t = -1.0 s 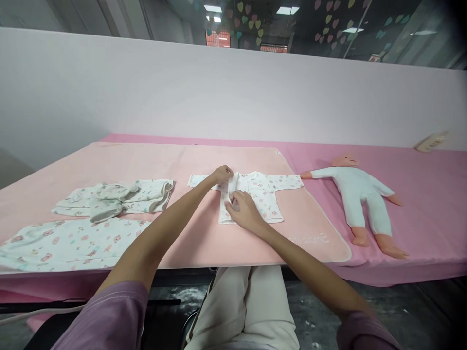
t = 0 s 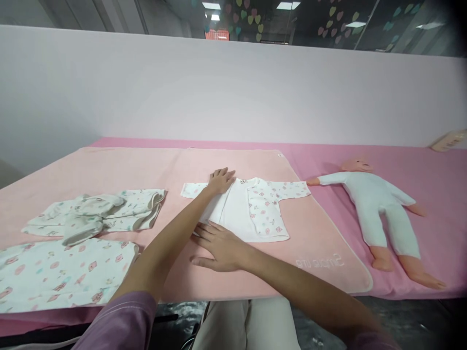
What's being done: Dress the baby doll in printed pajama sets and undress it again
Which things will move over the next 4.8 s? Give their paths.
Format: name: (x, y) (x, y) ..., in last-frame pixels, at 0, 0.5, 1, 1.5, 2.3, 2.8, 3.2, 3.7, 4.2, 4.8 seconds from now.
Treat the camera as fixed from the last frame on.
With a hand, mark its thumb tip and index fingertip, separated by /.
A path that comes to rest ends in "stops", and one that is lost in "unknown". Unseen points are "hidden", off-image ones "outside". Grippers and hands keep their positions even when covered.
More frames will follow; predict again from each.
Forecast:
left hand: (235, 177)/(234, 171) (242, 177)/(241, 175) (251, 188)/(244, 192) (261, 177)/(259, 187) (269, 193)/(269, 182) (274, 188)/(272, 184) (270, 182)/(271, 182) (267, 182)/(264, 179) (266, 183)/(265, 176) (275, 182)/(270, 178)
right hand: (192, 265)/(188, 235) (213, 258)/(204, 246) (252, 230)/(251, 231) (278, 219)/(283, 224) (287, 246)/(275, 224) (299, 210)/(306, 216) (298, 212)/(310, 221) (288, 230)/(278, 215) (284, 242)/(272, 221) (325, 217)/(318, 207)

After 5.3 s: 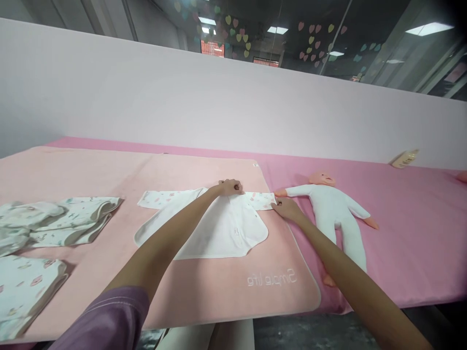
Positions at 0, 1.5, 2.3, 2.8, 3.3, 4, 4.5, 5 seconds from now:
printed baby pajama top: (209, 220) (204, 225) (193, 229) (198, 227) (194, 229) (198, 223) (209, 223) (206, 225)
baby doll: (329, 204) (242, 205) (219, 209) (221, 207) (224, 208) (226, 209) (206, 211) (182, 213)
left hand: (243, 194)/(238, 193) (207, 188)/(204, 186) (190, 207)/(178, 190) (188, 209)/(179, 196) (176, 200)/(177, 202) (171, 197)/(170, 194) (172, 198)/(175, 196) (172, 196)/(177, 194)
right hand: (273, 204)/(279, 210) (271, 193)/(274, 196) (202, 200)/(199, 190) (206, 195)/(209, 192) (204, 200)/(209, 196) (247, 203)/(241, 187) (232, 203)/(230, 188) (209, 205)/(209, 190)

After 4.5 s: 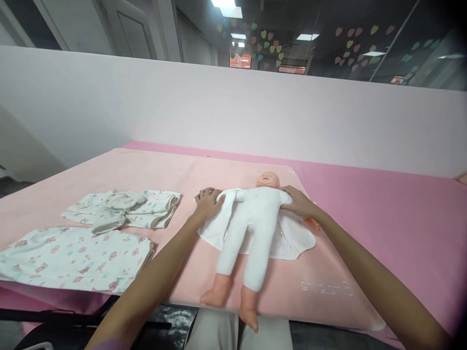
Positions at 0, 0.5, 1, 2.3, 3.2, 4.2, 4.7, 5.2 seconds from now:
printed baby pajama top: (255, 222) (255, 224) (255, 224) hidden (253, 214) (246, 213) (252, 201) (254, 201)
baby doll: (259, 210) (240, 209) (245, 209) (249, 211) (248, 209) (249, 208) (257, 194) (258, 195)
left hand: (223, 196)/(223, 194) (225, 194)/(226, 192) (225, 194)/(224, 191) (282, 201)/(277, 195) (279, 202)/(277, 195) (204, 207)/(206, 193) (214, 190)/(208, 190) (209, 185)/(204, 191)
right hand: (279, 205)/(276, 191) (259, 205)/(258, 191) (268, 211)/(272, 207) unknown

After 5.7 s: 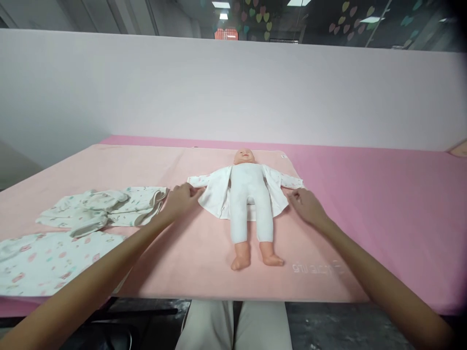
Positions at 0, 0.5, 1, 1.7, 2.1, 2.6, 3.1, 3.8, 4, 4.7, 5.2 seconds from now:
left hand: (204, 189)/(196, 191) (206, 193)/(207, 191) (207, 193)/(206, 193) (206, 194)/(205, 195) (208, 194)/(206, 193) (205, 192)/(202, 193) (244, 208)/(243, 198) (224, 193)/(226, 190) (243, 176)/(245, 168) (241, 183)/(243, 176) (242, 207)/(237, 189)
right hand: (290, 193)/(293, 196) (266, 190)/(269, 203) (267, 192)/(270, 196) (266, 190)/(273, 198) (268, 196)/(271, 189) (295, 192)/(297, 191) (253, 206)/(250, 189) (269, 176)/(270, 184) (260, 169)/(268, 176) (256, 191)/(256, 185) (254, 211)/(254, 203)

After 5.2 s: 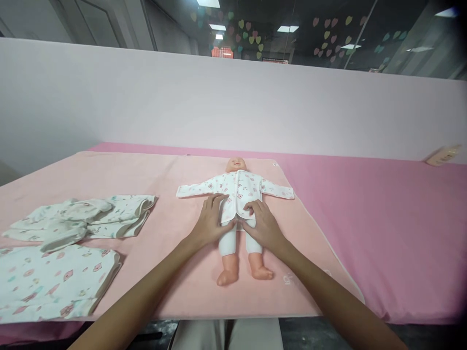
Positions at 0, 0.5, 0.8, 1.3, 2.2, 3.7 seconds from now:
printed baby pajama top: (239, 192) (239, 196) (238, 198) (243, 200) (236, 205) (236, 205)
left hand: (233, 216)/(228, 197) (184, 199)/(183, 206) (202, 192)/(205, 187) (221, 182)/(220, 179) outside (203, 286)/(201, 268)
right hand: (245, 220)/(245, 212) (286, 199)/(293, 210) (276, 197)/(277, 192) (256, 184)/(255, 175) outside (222, 320)/(224, 296)

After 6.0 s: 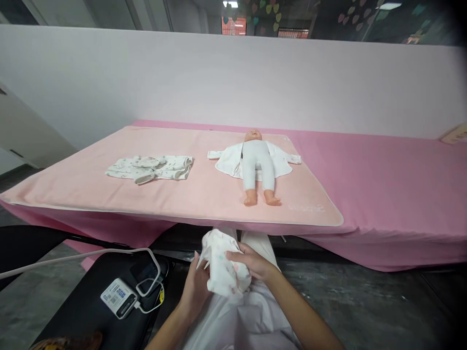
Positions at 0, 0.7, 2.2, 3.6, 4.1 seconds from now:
pink-print baby pajama pants: (225, 264) (232, 262) (279, 157) (267, 152) (261, 151)
right hand: (226, 255)/(223, 251) (226, 288)/(234, 252) unknown

